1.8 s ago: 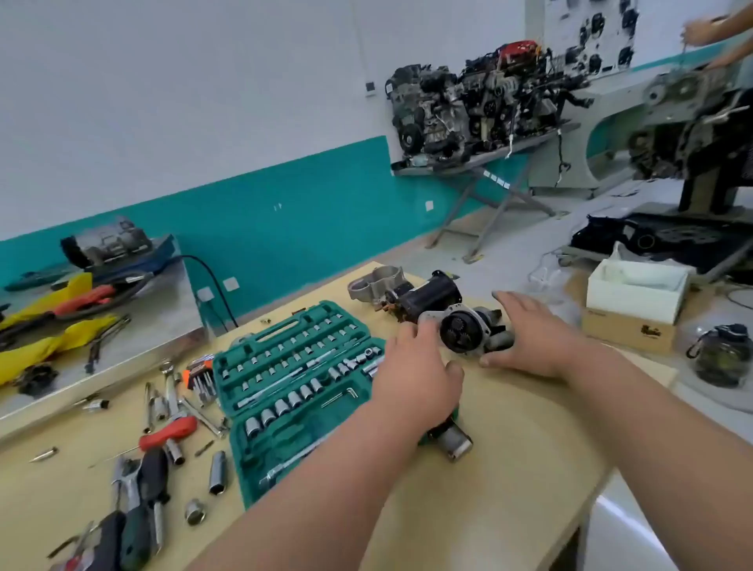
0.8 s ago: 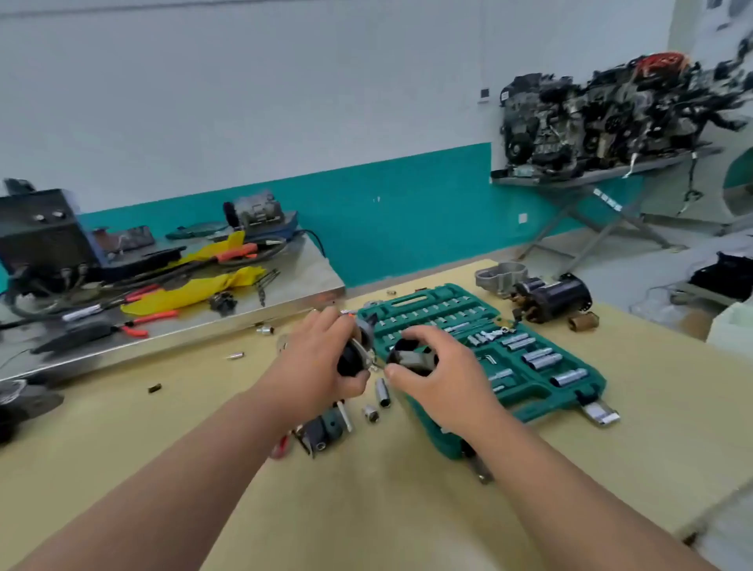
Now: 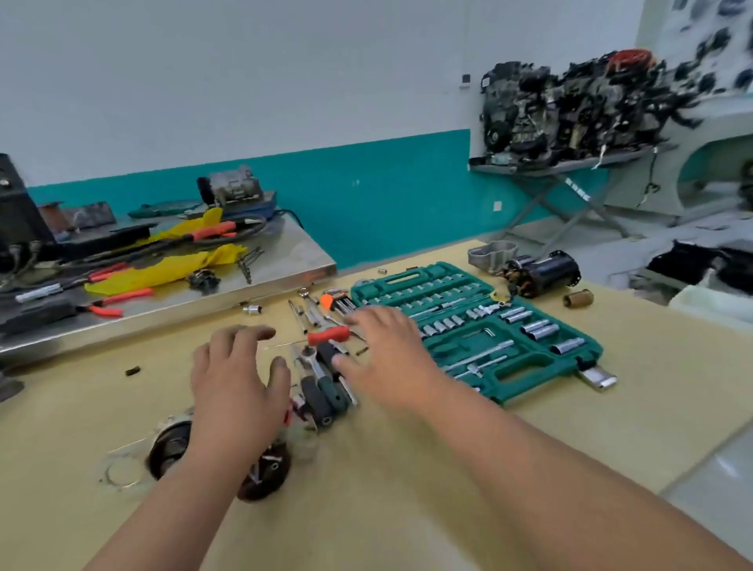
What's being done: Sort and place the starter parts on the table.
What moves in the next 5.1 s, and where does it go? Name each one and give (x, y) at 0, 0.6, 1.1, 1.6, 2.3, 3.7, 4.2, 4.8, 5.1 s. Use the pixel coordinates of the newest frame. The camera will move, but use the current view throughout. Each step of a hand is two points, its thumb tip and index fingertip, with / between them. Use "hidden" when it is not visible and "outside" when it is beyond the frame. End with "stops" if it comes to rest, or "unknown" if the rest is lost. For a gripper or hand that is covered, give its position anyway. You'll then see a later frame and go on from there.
black stator housing with cable: (546, 274) (546, 275) (556, 272) (350, 272) (215, 495) (231, 488) stops
copper-coloured plunger: (578, 299) (574, 291) (628, 262) (460, 297) (336, 435) stops
black solenoid with copper terminals: (518, 266) (518, 266) (518, 266) (518, 266) (518, 266) (396, 331) (195, 362) (143, 418) (175, 392)
grey aluminium drive housing: (492, 255) (492, 255) (492, 255) (492, 255) (492, 255) (500, 251) (333, 291) (235, 354) (241, 352)
left hand: (280, 360)/(272, 332) (553, 269)/(531, 242) (556, 288)/(533, 262) (375, 284)/(343, 277) (235, 531)/(194, 466) (379, 270)/(391, 284) (168, 287)/(187, 312) (139, 339)/(135, 397) (176, 383)/(161, 366)
right hand: (331, 351)/(342, 309) (553, 306)/(571, 263) (634, 251)/(617, 278) (449, 299)/(451, 301) (456, 316)/(475, 297) (459, 270)/(468, 254) (341, 297)/(344, 290) (242, 360)/(244, 351) (265, 376)/(255, 370)

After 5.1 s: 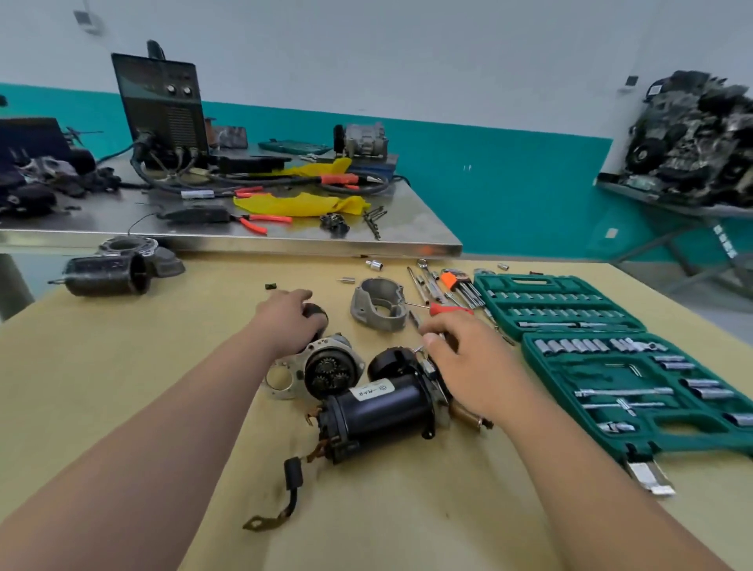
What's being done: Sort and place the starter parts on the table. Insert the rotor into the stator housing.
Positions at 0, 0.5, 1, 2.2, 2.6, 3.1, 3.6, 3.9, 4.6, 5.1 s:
starter drive gear assembly with mounting plate: (329, 367) (329, 367) (329, 367) (254, 320) (373, 380) (413, 365) (469, 336) (455, 352) (441, 357) (411, 373)
black round end cap: (393, 365) (393, 365) (393, 365) (393, 365) (393, 365) (393, 365) (393, 365) (393, 365) (381, 390) (370, 417)
black stator housing with cable: (376, 414) (376, 414) (376, 414) (376, 414) (376, 414) (376, 414) (388, 418) (310, 401) (270, 396) (270, 396)
black solenoid with copper terminals: (313, 318) (306, 323) (298, 329) (405, 307) (453, 354) (520, 319) (559, 330) (554, 336) (537, 339) (516, 336)
left hand: (323, 311)/(308, 291) (364, 360)/(322, 351) (285, 356)/(272, 357) (180, 245)/(223, 246) (330, 285)/(373, 292) (357, 284)/(395, 310) (404, 444)/(391, 343) (320, 426)/(325, 343) (347, 400)/(366, 383) (380, 425)/(366, 342)
right hand: (422, 334)/(411, 325) (454, 373)/(443, 363) (381, 308)/(373, 314) (411, 265)/(356, 301) (476, 307)/(409, 328) (546, 292)/(497, 287) (581, 311)/(543, 305) (574, 320)/(534, 310) (556, 320)/(511, 308) (533, 312)/(490, 305)

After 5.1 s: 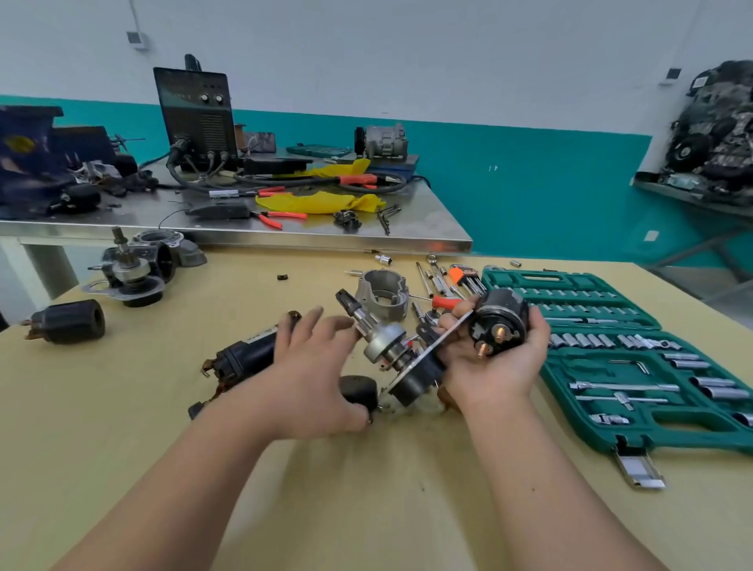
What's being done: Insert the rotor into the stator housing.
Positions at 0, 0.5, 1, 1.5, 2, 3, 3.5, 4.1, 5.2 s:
starter drive gear assembly with mounting plate: (401, 357) (388, 348) (426, 431) (409, 425) (406, 432) (421, 512) (429, 528) (428, 526) (396, 484)
black round end cap: (358, 394) (325, 437) stops
black solenoid with copper terminals: (499, 320) (502, 301) (444, 330) (431, 390) (395, 376) (431, 400) (436, 398) (435, 409) (365, 398)
left hand: (365, 401)/(359, 325) (411, 365)/(305, 263) (441, 400)/(405, 333) (468, 446)/(401, 341) (431, 396)/(372, 365) (448, 452)/(417, 351) (478, 485)/(414, 349) (438, 443)/(403, 345) (408, 453)/(387, 320)
right hand: (520, 298)/(478, 291) (529, 275)/(467, 274) (452, 304)/(404, 287) (413, 344)/(401, 358) (411, 311)/(395, 306) (438, 363)/(429, 364) (419, 348)/(417, 343) (416, 351)/(403, 354) (355, 308)/(320, 301)

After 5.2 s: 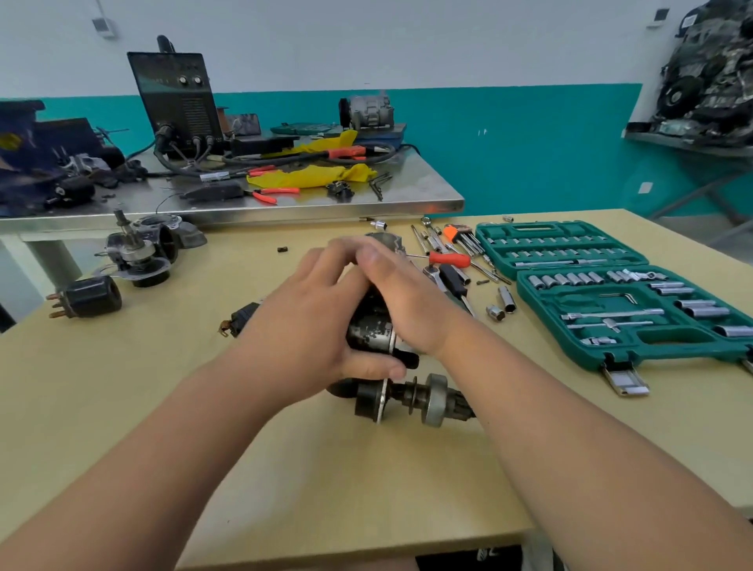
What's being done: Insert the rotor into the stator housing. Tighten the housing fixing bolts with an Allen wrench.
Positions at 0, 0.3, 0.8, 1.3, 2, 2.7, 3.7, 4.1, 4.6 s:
starter drive gear assembly with mounting plate: (406, 397) (387, 397) (339, 386) (323, 369) (314, 397) (339, 382) (351, 382) (352, 391) (345, 406)
black solenoid with copper terminals: (372, 328) (345, 333) (289, 327) (281, 328) (288, 346) (324, 331) (302, 352) (307, 345) (297, 345)
off-white plastic fork lever: hidden hidden (412, 347) (427, 347) (459, 339) stops
left hand: (414, 368)/(386, 261) (386, 346)/(369, 282) (316, 322)/(317, 292) (300, 311)/(300, 295) (306, 337)/(313, 313) (339, 320)/(333, 311) (334, 378)/(310, 322) (335, 387)/(345, 282) (321, 381)/(327, 308)
right hand: (355, 246)/(323, 250) (336, 242)/(310, 247) (398, 319)/(393, 311) (409, 324)/(404, 326) (402, 319)/(387, 317) (361, 293)/(345, 311) (373, 294)/(362, 314) (366, 296)/(355, 313) (361, 327)/(359, 353)

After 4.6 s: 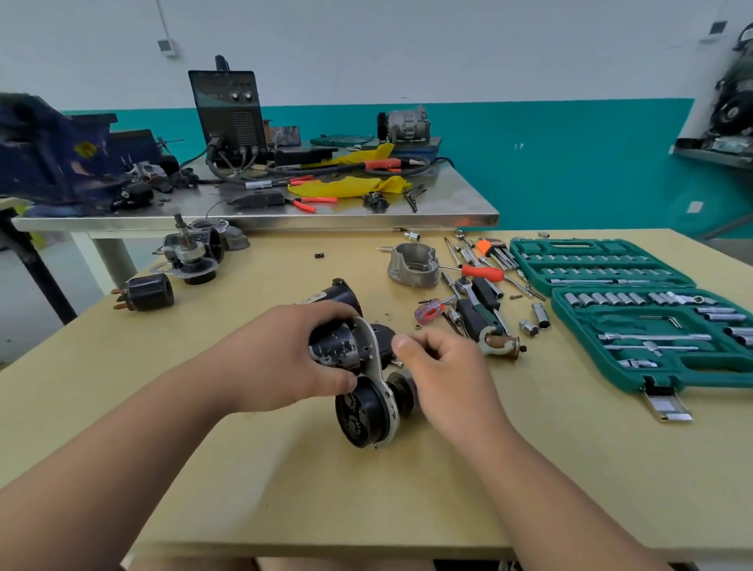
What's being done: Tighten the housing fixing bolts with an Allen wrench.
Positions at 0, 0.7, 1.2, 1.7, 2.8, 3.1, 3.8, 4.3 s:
starter drive gear assembly with mounting plate: (379, 406) (386, 386) (389, 391) (380, 397) (366, 400) (368, 407) (364, 382) (394, 377)
black solenoid with copper terminals: (337, 345) (371, 336) (379, 340) (359, 344) (350, 353) (362, 366) (356, 320) (381, 321)
left hand: (357, 380)/(365, 312) (385, 365)/(401, 297) (390, 375)/(414, 303) (373, 383)/(401, 302) (362, 396)/(408, 307) (371, 406)/(407, 359) (391, 340)/(395, 325) (416, 333)/(423, 317)
right hand: (397, 332)/(393, 357) (403, 335)/(412, 376) (409, 341)/(413, 380) (391, 371)/(400, 393) (380, 387)/(378, 386) (377, 395)/(372, 393) (373, 357)/(372, 372) (401, 350)/(403, 360)

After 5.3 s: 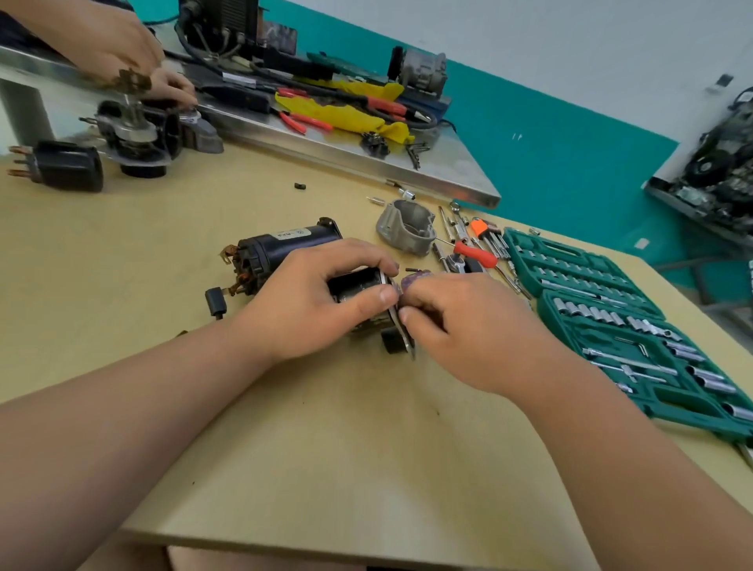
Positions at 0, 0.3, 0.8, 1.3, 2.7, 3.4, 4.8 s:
starter drive gear assembly with mounting plate: (400, 336) (395, 333) (401, 337) (383, 330) (358, 296) (356, 297) (359, 304)
black solenoid with copper terminals: (355, 288) (355, 283) (373, 287) (357, 277) (292, 250) (291, 251) (302, 262)
left hand: (396, 282)/(402, 268) (398, 278)/(404, 263) (421, 310)/(421, 272) (403, 306)/(404, 271) (329, 259)/(334, 235) (329, 257)/(335, 234) (339, 263)/(342, 245)
right hand: (397, 305)/(404, 324) (395, 299)/(400, 319) (403, 308)/(415, 333) (385, 314)/(387, 327) (445, 274)/(452, 278) (448, 277)/(456, 272) (402, 244)/(400, 256)

